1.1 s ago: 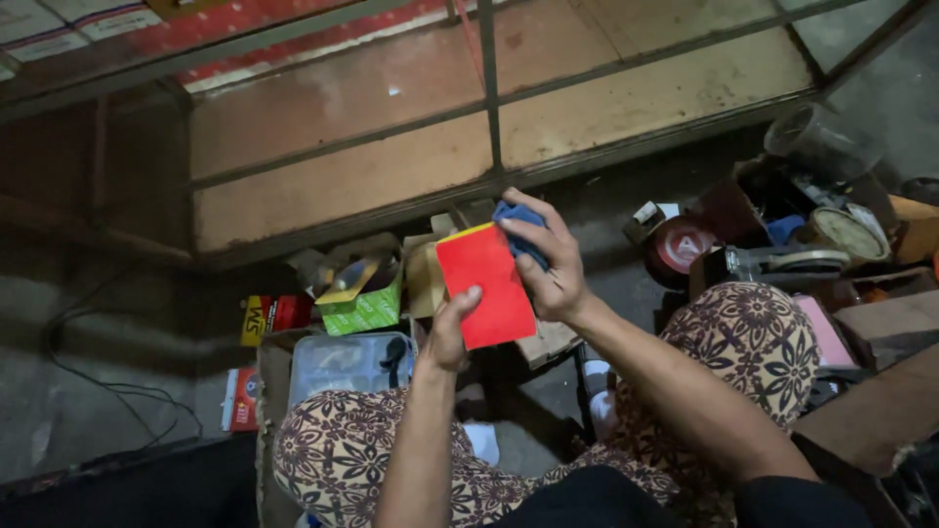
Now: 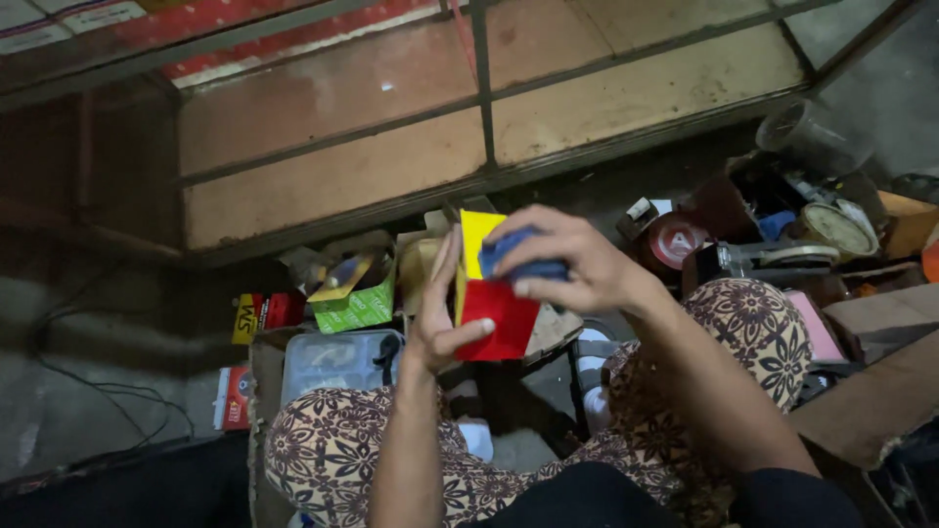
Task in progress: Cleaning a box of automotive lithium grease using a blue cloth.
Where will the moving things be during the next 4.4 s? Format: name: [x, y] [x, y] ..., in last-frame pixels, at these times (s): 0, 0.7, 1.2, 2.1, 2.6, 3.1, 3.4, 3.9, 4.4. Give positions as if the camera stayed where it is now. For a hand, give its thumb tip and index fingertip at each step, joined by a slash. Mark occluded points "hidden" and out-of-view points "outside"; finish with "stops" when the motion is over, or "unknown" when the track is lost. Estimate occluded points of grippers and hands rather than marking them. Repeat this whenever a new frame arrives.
red and yellow lithium grease box: [496, 289] [526, 325] [463, 282] [492, 283] [459, 248] [470, 248] [513, 229] [476, 255] [484, 244]
blue cloth: [519, 257] [505, 230] [534, 256] [537, 211] [519, 265] [519, 284] [561, 281] [552, 236] [514, 254]
left hand: [488, 325]/[458, 230] [511, 358]/[498, 261] [422, 319]/[427, 264] [452, 260]/[460, 228] [412, 291]/[392, 257] [504, 286]/[428, 278] [516, 338]/[449, 260] [442, 293]/[449, 248] [483, 276]/[432, 225]
right hand: [525, 277]/[508, 253] [500, 270]/[473, 253] [526, 216]/[494, 202] [519, 209]/[509, 181] [526, 217]/[510, 198] [541, 203]/[479, 223] [579, 190]/[517, 189] [547, 216]/[518, 188] [507, 285]/[499, 249]

